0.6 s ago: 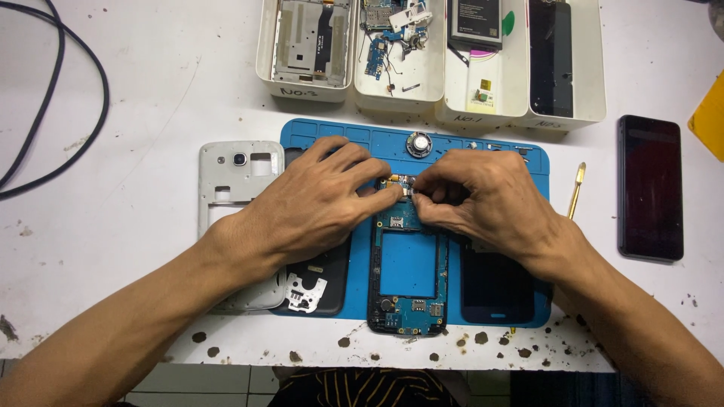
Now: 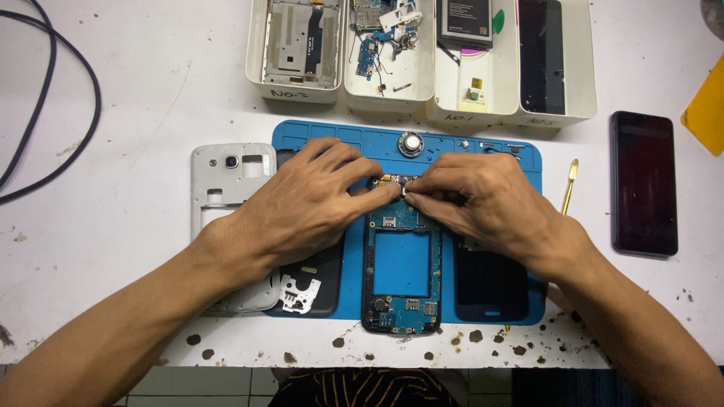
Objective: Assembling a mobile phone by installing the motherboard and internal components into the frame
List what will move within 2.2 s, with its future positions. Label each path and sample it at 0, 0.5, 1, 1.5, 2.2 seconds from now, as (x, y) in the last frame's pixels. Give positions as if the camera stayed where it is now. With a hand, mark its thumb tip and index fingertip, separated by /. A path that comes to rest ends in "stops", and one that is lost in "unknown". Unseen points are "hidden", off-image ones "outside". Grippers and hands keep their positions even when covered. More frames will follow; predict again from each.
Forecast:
left hand: (370, 196)/(393, 184) (370, 197)/(402, 180) (363, 194)/(397, 178) (361, 191)/(393, 177) (334, 140)/(367, 117)
right hand: (407, 202)/(404, 189) (430, 206)/(409, 182) (434, 192)/(412, 172) (417, 203)/(407, 187) (418, 197)/(419, 181)

